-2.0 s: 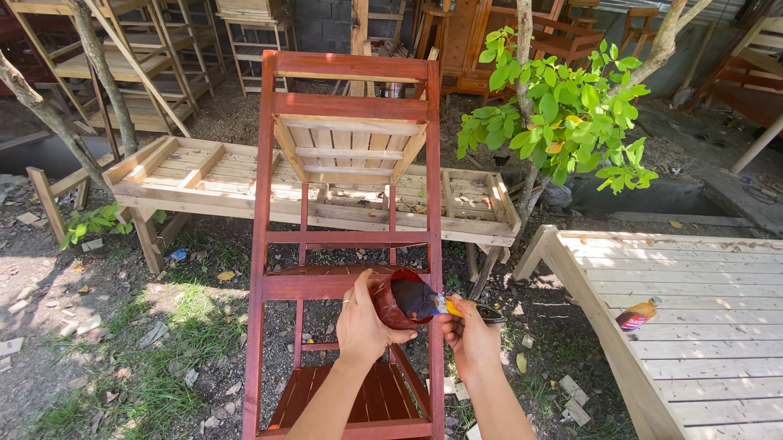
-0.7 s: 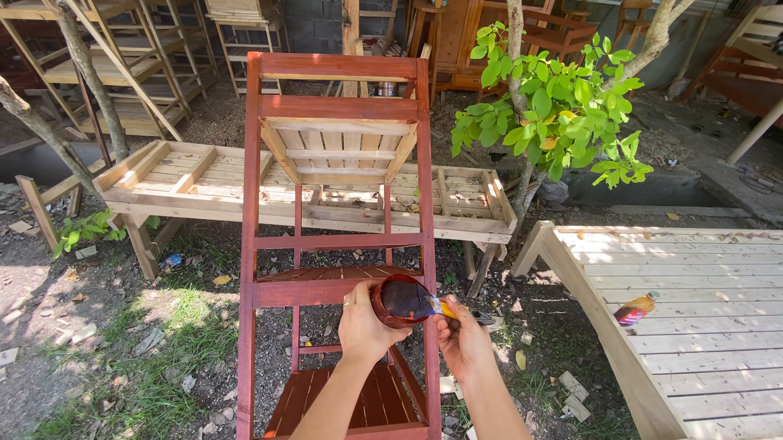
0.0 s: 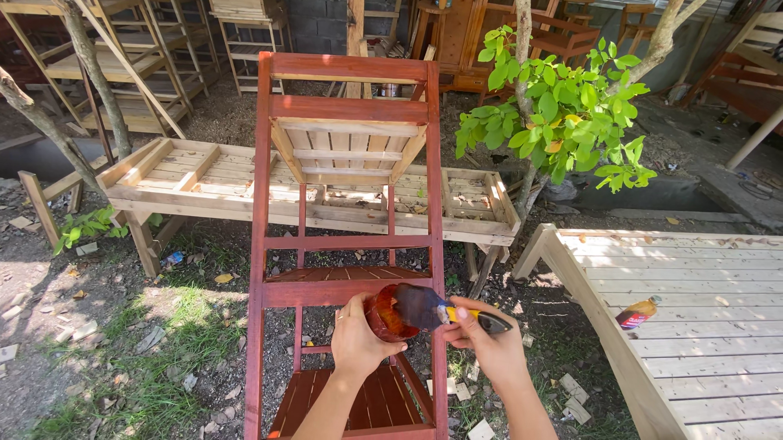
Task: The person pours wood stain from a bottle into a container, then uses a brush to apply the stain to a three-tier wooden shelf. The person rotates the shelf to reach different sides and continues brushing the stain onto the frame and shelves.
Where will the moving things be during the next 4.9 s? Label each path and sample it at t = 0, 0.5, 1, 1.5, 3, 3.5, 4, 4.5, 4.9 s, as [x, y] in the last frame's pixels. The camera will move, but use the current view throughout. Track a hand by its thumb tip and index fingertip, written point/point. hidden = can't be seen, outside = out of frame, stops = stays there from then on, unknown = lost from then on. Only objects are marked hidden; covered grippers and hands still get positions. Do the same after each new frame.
red-stained plastic cup: [390, 314] [346, 314] [317, 349] [317, 353] [342, 363] [369, 362] [342, 370] [277, 377] [268, 374]
paintbrush with yellow and black handle: [447, 313] [416, 329] [382, 363] [381, 362] [445, 327] [489, 336] [441, 321] [351, 311] [326, 308]
left hand: [401, 349]/[369, 295] [360, 345]/[324, 298] [336, 381]/[296, 330] [336, 380]/[292, 339] [360, 389]/[317, 346] [386, 388]/[343, 344] [355, 398]/[315, 352] [295, 402]/[247, 361] [286, 397]/[239, 359]
right hand: [460, 309]/[451, 303] [415, 323]/[419, 325] [374, 359]/[383, 345] [368, 362]/[378, 346] [433, 327]/[441, 313] [479, 333]/[487, 320] [432, 320]/[438, 306] [338, 314]/[345, 298] [318, 314]/[325, 297]

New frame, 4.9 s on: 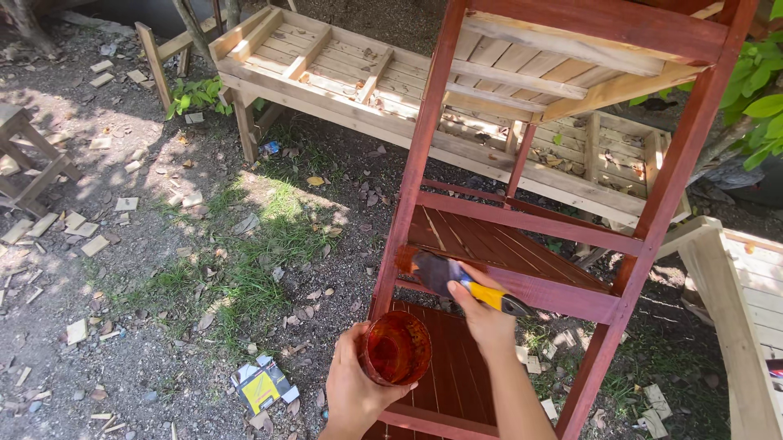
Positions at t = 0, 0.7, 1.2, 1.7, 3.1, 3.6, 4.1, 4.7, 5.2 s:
red-stained plastic cup: [394, 348] [392, 355] [456, 357] [504, 370] outside outside outside outside outside
paintbrush with yellow and black handle: [461, 282] [492, 305] [646, 366] [657, 366] outside outside outside outside outside
left hand: [412, 383]/[364, 321] [410, 388]/[359, 330] [473, 395]/[428, 325] [523, 410]/[477, 340] outside outside outside outside outside
right hand: [452, 287]/[461, 267] [478, 309]/[487, 286] [631, 360]/[644, 343] [644, 362]/[655, 344] outside outside outside outside outside

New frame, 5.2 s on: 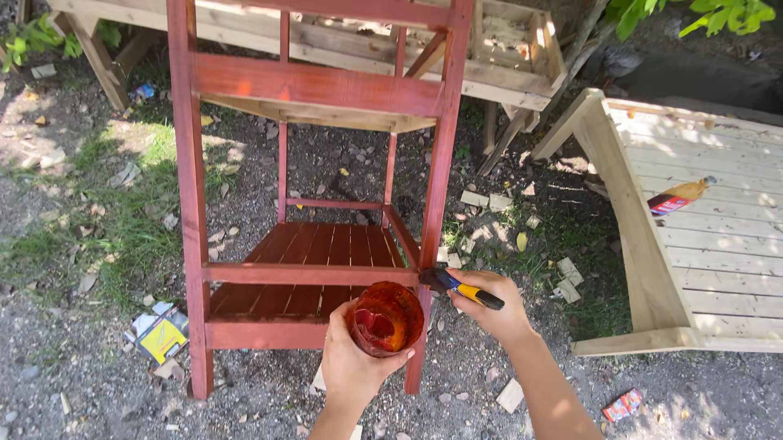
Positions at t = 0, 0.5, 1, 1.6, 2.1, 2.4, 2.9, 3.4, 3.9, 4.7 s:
red-stained plastic cup: [387, 319] [398, 235] [401, 148] [373, 170] [375, 195] [393, 145] [412, 8] outside outside outside
paintbrush with yellow and black handle: [456, 286] [476, 166] [499, 19] [451, 164] [447, 254] [462, 141] outside outside outside outside
left hand: [409, 351]/[354, 299] [421, 267]/[363, 217] [433, 171]/[363, 137] [405, 200]/[333, 160] [401, 230]/[336, 181] [421, 178]/[353, 134] [445, 38]/outside outside outside outside
right hand: [452, 298]/[450, 270] [468, 182]/[466, 153] [490, 38]/outside [471, 173]/[441, 139] [450, 262]/[436, 240] [463, 152]/[450, 125] outside outside outside outside

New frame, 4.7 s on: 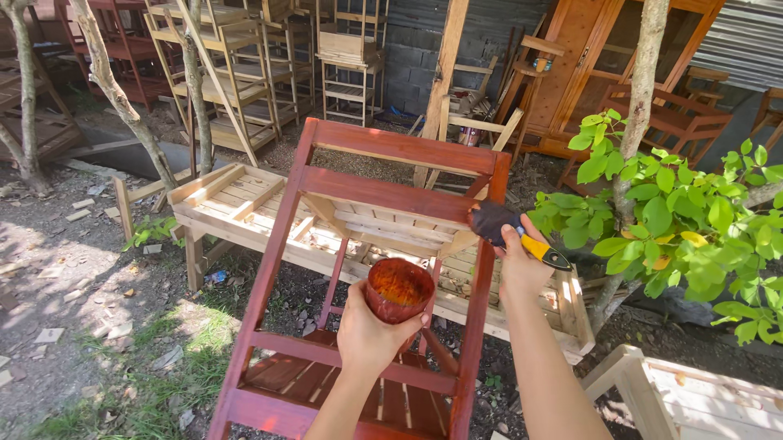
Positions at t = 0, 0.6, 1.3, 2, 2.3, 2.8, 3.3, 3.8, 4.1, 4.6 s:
red-stained plastic cup: [399, 290] [308, 261] [351, 263] [400, 273] [382, 273] [310, 267] [257, 263] [285, 304] [291, 348] [340, 414]
paintbrush with yellow and black handle: [516, 233] [362, 203] [484, 216] [566, 247] [519, 241] [374, 197] [309, 187] [412, 281] [481, 354] outside
left hand: [424, 319]/[368, 282] [329, 288]/[279, 253] [372, 288]/[326, 252] [420, 304]/[374, 265] [402, 303]/[355, 260] [333, 292]/[284, 258] [282, 282]/[229, 255] [307, 329]/[258, 289] [314, 382]/[264, 338] outside/[312, 395]
right hand: [506, 223]/[524, 212] [349, 187]/[368, 172] [472, 206]/[491, 192] [551, 237]/[574, 226] [507, 230]/[527, 220] [363, 187]/[380, 171] [293, 173]/[311, 158] [404, 268]/[418, 258] [472, 348]/[489, 334] outside/[582, 435]

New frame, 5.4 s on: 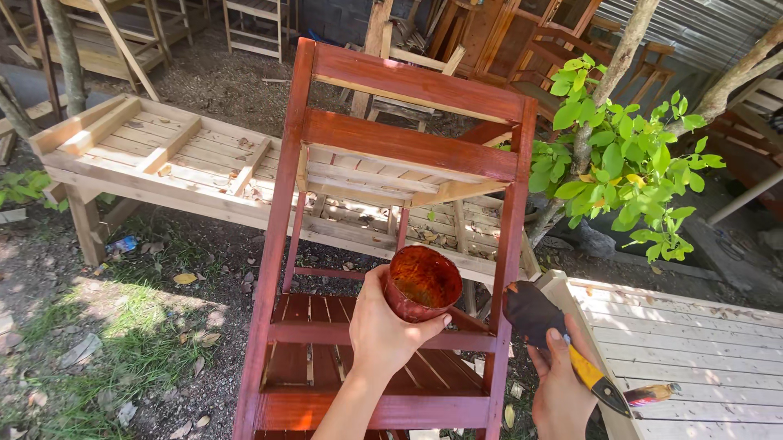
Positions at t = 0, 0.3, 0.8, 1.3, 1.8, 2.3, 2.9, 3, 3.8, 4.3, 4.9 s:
red-stained plastic cup: [422, 284] [411, 267] [366, 279] [288, 284] [270, 278] [251, 276] [226, 302] [224, 305] [210, 307] [208, 297] [211, 293]
paintbrush with yellow and black handle: [564, 346] [540, 332] [456, 272] [349, 208] [330, 193] [333, 196] [312, 291] [308, 286] [312, 260] [318, 261] [313, 269]
left hand: [446, 318]/[392, 268] [432, 300]/[383, 251] [387, 311]/[337, 261] [324, 306]/[256, 268] [307, 296]/[242, 266] [291, 295]/[218, 263] [267, 324]/[189, 295] [264, 324]/[183, 295] [251, 330]/[167, 305] [251, 318]/[167, 295] [255, 317]/[175, 292]
right hand: [555, 334]/[567, 317] [525, 321]/[540, 306] [443, 266]/[459, 251] [346, 199]/[351, 190] [332, 174]/[325, 177] [336, 181]/[328, 184] [300, 289]/[303, 282] [295, 285]/[301, 279] [301, 257]/[300, 252] [306, 257]/[303, 258] [304, 265]/[303, 272]

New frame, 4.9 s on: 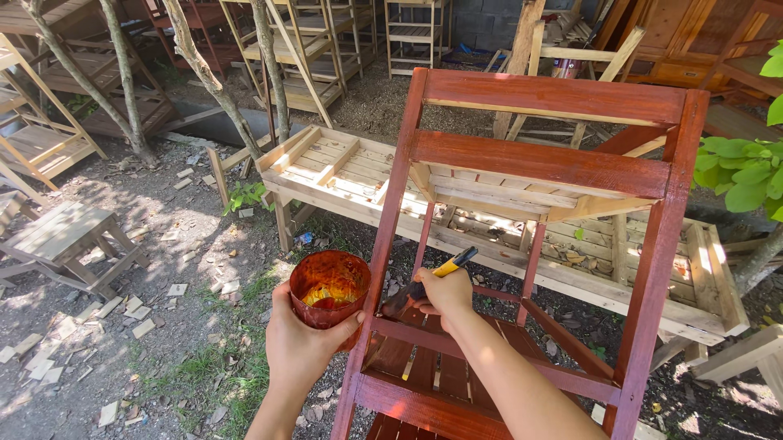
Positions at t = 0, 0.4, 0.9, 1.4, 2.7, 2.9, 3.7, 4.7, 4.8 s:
red-stained plastic cup: [329, 288] [331, 288] [334, 287] [342, 273] [392, 296] [427, 302] [398, 358] [406, 428] [425, 432]
paintbrush with yellow and black handle: [427, 279] [426, 277] [456, 236] [447, 207] [551, 316] [602, 330] [566, 417] [588, 425] outside
left hand: [361, 315]/[305, 283] [363, 316]/[306, 283] [365, 314]/[305, 280] [374, 295]/[312, 262] [422, 330]/[371, 282] [454, 340]/[403, 285] [425, 397]/[376, 336] outside/[381, 400] outside/[401, 405]
right hand: [419, 274]/[418, 281] [412, 272]/[412, 281] [445, 225]/[445, 220] [451, 187]/[444, 194] [534, 317]/[541, 327] [585, 331]/[595, 345] [548, 417]/[554, 387] [573, 418]/[581, 393] [613, 435]/[623, 409]

